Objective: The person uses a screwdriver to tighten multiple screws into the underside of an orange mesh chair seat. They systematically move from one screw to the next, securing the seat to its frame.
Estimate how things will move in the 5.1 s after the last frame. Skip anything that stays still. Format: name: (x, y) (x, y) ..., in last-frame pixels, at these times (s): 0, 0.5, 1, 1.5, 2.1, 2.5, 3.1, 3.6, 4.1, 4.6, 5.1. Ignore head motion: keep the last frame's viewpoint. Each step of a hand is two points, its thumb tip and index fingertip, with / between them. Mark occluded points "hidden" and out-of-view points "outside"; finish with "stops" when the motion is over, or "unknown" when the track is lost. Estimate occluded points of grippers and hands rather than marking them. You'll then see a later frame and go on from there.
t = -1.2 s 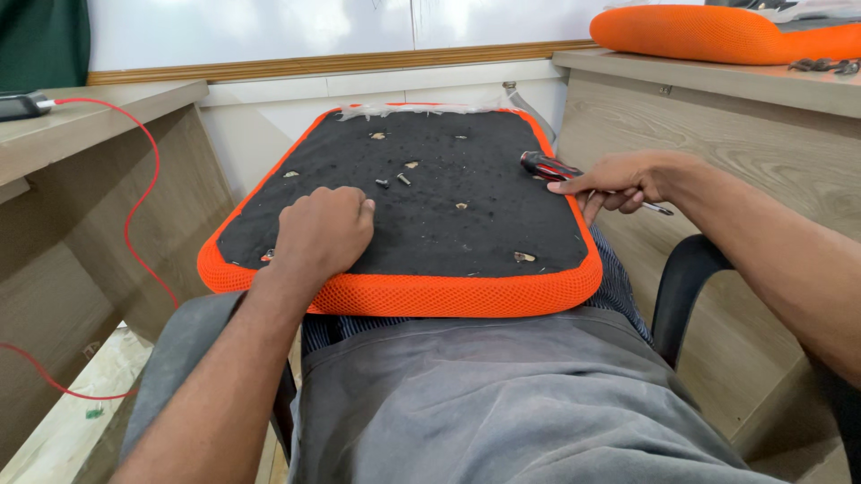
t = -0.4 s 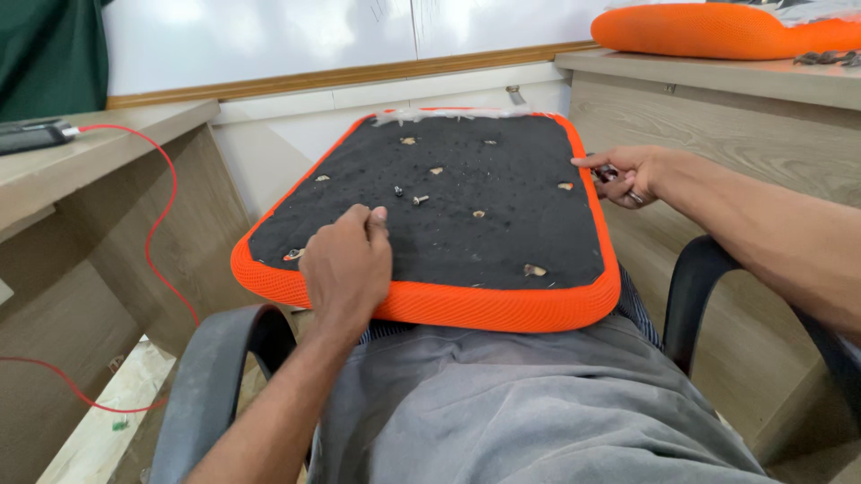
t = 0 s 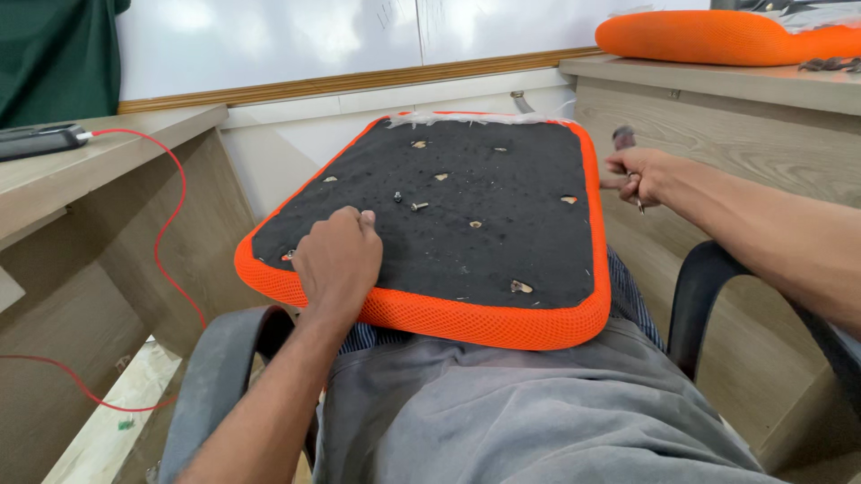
orange mesh chair seat with black underside: (441, 215) (466, 209) (456, 212) (450, 212) (444, 229) stops
red and black screwdriver: (628, 159) (621, 119) (646, 161) (633, 135) (655, 178) (591, 155) (549, 197) (548, 198) (547, 198) (561, 116) (573, 124)
small dark screw: hidden hidden hidden hidden hidden (415, 219) (502, 231) (528, 262) (527, 259) stops
left hand: (368, 212)/(359, 231) (412, 215)/(408, 241) (342, 194)/(340, 215) (359, 201)/(352, 220) (366, 206)/(351, 218) (449, 226)/(425, 220) (515, 250)/(506, 245) (517, 263)/(529, 257) (521, 262)/(525, 260) (528, 272)/(525, 257) (527, 273)/(524, 262)
right hand: (601, 157)/(611, 166) (599, 126)/(599, 134) (627, 174)/(626, 182) (613, 152)/(614, 154) (638, 200)/(652, 203) (571, 174)/(585, 174) (534, 211)/(553, 203) (535, 208)/(553, 201) (537, 208)/(552, 202) (550, 112)/(533, 117) (560, 116)/(554, 116)

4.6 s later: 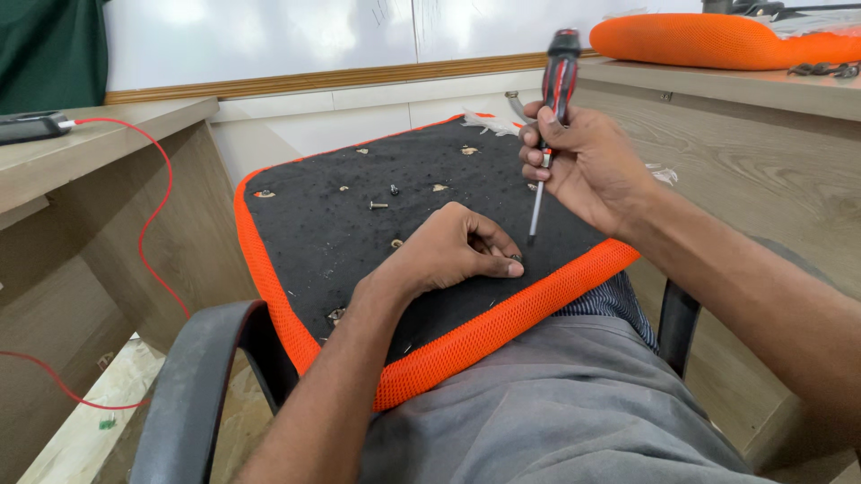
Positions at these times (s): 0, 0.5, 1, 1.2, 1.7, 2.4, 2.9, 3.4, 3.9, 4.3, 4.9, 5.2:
red and black screwdriver: (552, 121) (564, 129) (560, 133) (562, 134) (552, 135) (546, 139) (533, 138) (527, 136) (526, 136) (537, 138) (526, 138) (524, 138)
left hand: (517, 276)/(514, 261) (515, 277)/(513, 265) (512, 272)/(508, 269) (513, 271)/(510, 265) (515, 273)/(507, 270) (512, 270)/(504, 269) stops
right hand: (541, 116)/(525, 121) (551, 121)/(544, 120) (546, 129)/(538, 125) (548, 131)/(540, 127) (533, 141)/(525, 133) (542, 160)/(514, 131) (533, 162)/(508, 132) (531, 156)/(504, 136) (529, 166)/(502, 141) (529, 163)/(508, 143) (518, 167)/(511, 151) (511, 167)/(510, 152)

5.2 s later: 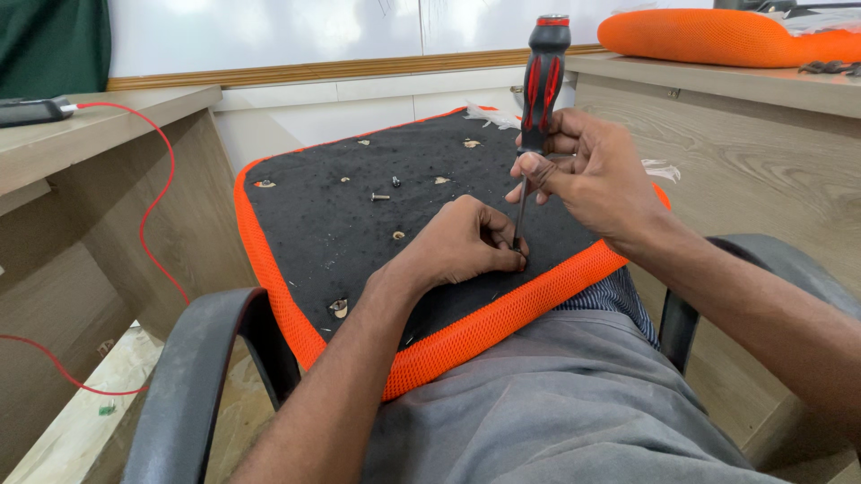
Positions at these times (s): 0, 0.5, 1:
red and black screwdriver: (534, 128) (618, 169) hidden
left hand: (517, 264)/(505, 267) (522, 264)/(519, 255) (520, 267)/(506, 251)
right hand: (520, 158)/(519, 142) (534, 158)/(512, 159) (511, 188)/(497, 189)

